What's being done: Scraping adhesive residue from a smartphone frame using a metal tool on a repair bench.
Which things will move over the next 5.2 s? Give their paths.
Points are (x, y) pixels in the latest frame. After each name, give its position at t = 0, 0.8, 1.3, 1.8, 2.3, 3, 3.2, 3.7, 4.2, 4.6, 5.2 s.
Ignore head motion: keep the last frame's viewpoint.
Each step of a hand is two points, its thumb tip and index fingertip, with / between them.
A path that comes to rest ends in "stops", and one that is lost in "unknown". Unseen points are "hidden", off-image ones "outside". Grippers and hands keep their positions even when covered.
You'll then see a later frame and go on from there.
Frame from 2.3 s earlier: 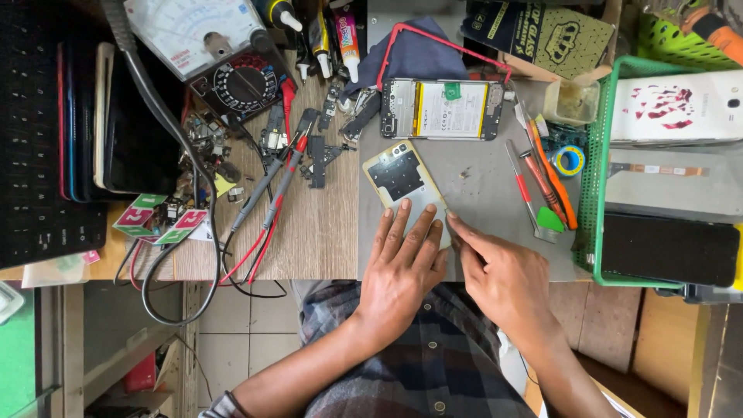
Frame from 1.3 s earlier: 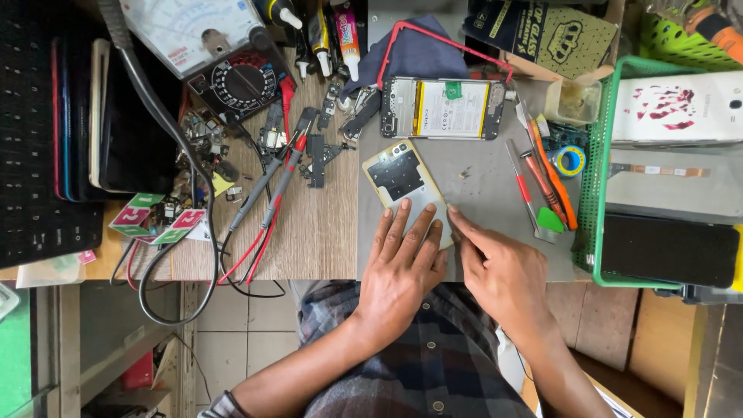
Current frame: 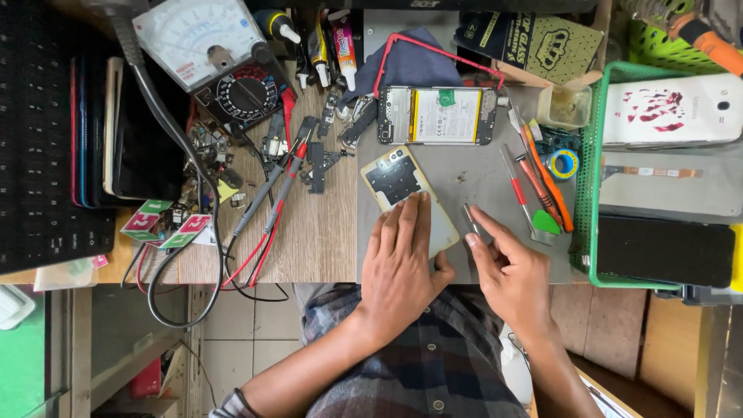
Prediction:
slim metal scraping tool: (475, 228) (495, 228) (501, 228) (496, 221) (494, 220) (515, 235) (512, 231) (458, 240) (444, 228) (441, 222) (438, 220)
left hand: (441, 252)/(425, 197) (443, 251)/(451, 217) (444, 253)/(455, 216) (443, 252)/(448, 213) (445, 254)/(462, 220) (445, 256)/(457, 217) (444, 253)/(465, 214) (453, 246)/(429, 205) (444, 244)/(428, 197) stops
right hand: (476, 236)/(471, 209) (495, 236)/(496, 209) (496, 235)/(499, 204) (494, 223)/(495, 197) (494, 226)/(492, 200) (504, 204)/(496, 194) (514, 217)/(501, 201) (461, 243)/(453, 225) (453, 224)/(436, 213) (450, 221)/(432, 205) (444, 214)/(430, 197)

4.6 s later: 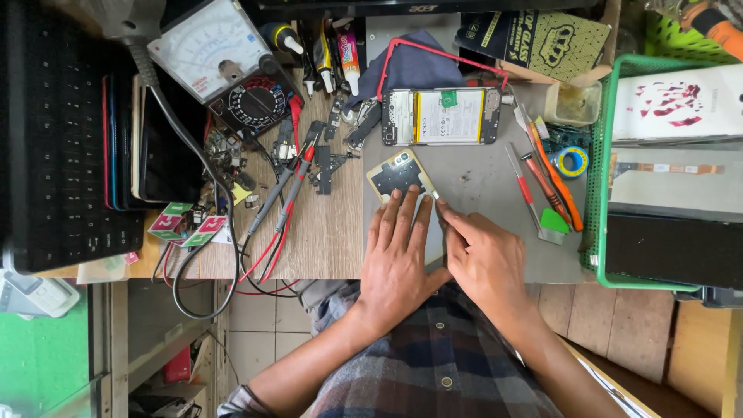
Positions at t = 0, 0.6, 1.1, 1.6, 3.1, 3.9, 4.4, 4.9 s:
slim metal scraping tool: (446, 224) (443, 222) (453, 234) (445, 222) (445, 222) (449, 225) (524, 240) (505, 266)
left hand: (447, 260)/(430, 196) (452, 255)/(431, 198) (453, 252)/(431, 200) (452, 247)/(433, 197) (457, 250)/(431, 196) (458, 247)/(431, 196) (464, 255)/(429, 192) (455, 258)/(449, 216)
right hand: (455, 223)/(437, 207) (449, 216)/(435, 199) (459, 232)/(444, 220) (449, 220)/(438, 207) (451, 217)/(440, 208) (454, 223)/(444, 212) (521, 212)/(522, 171) (480, 252)/(482, 234)

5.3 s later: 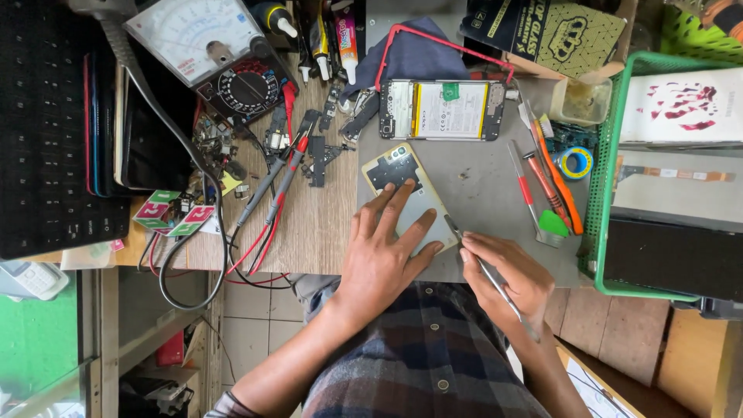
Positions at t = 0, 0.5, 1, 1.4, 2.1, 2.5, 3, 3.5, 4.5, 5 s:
slim metal scraping tool: (492, 278) (484, 277) (481, 273) (483, 266) (480, 266) (480, 266) (481, 268) (482, 267) (478, 269) (478, 273)
right hand: (462, 246)/(462, 242) (453, 241)/(457, 239) (450, 240)/(451, 241) (450, 232)/(450, 233) (451, 230)/(449, 229) (448, 232)/(446, 235) (453, 236)/(450, 237) stops

